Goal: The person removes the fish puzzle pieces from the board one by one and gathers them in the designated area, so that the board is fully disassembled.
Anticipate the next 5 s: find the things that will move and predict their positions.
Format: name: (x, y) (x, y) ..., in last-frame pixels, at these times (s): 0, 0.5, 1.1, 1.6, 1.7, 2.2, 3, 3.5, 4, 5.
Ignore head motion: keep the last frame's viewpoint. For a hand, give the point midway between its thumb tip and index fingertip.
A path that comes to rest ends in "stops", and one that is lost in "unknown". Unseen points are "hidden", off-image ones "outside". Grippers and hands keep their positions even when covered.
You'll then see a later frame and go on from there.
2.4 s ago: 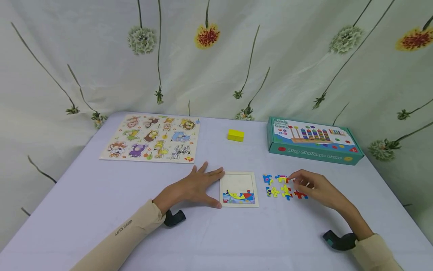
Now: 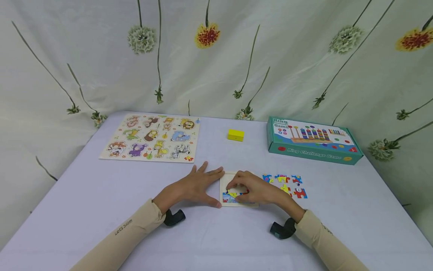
blue and yellow corner puzzle piece: (227, 198) (227, 197) (227, 197) (227, 196) (227, 196) (227, 196) (227, 196) (228, 196) (239, 191) (267, 199)
right hand: (222, 194) (222, 194) (222, 193) (220, 192) (220, 192) (220, 192) (220, 191) (221, 190) (232, 187) (260, 195)

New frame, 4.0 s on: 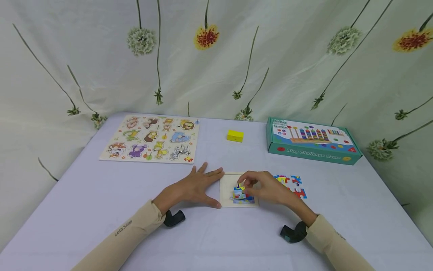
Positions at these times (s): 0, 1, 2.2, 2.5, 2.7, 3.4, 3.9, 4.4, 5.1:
blue and yellow corner puzzle piece: (239, 192) (266, 199) (275, 208) stops
right hand: (232, 188) (260, 196) (267, 204) (267, 204) (267, 203) (267, 204) (267, 205) (267, 205) (260, 195)

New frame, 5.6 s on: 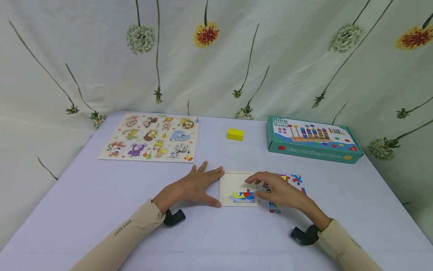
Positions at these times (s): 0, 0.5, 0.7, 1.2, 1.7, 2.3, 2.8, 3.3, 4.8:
right hand: (241, 188) (234, 191) (233, 193) stops

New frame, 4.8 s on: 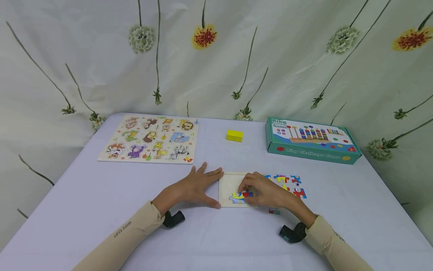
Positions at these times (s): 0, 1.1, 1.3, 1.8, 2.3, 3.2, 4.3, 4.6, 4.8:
yellow striped fish belly puzzle piece: (237, 198) (238, 194) (238, 193) (239, 193) (243, 194) (258, 195) (279, 197) (285, 204) (287, 205)
right hand: (232, 197) (233, 191) (234, 191) (235, 191) (238, 192) (253, 193) (275, 199) (280, 201) (283, 202)

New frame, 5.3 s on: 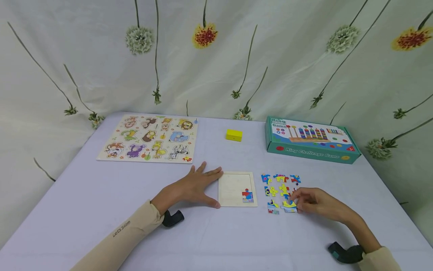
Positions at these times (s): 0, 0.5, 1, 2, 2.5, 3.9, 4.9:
right hand: (285, 203) (285, 205) (286, 206) (286, 205) (280, 197) (239, 192) (239, 197)

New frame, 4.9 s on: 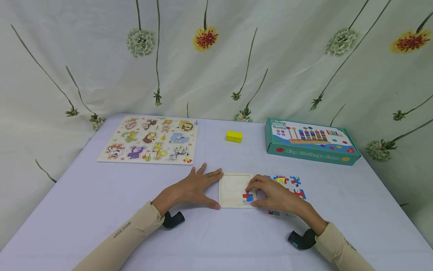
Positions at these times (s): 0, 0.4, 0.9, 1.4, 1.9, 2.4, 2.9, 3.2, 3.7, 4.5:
red and blue corner puzzle piece: (248, 198) (248, 198) (247, 197) (247, 197) (246, 197) (246, 197) (246, 196) (247, 196) (249, 195) (264, 194)
right hand: (239, 198) (239, 197) (239, 197) (239, 196) (237, 197) (238, 195) (237, 195) (238, 195) (241, 194) (255, 194)

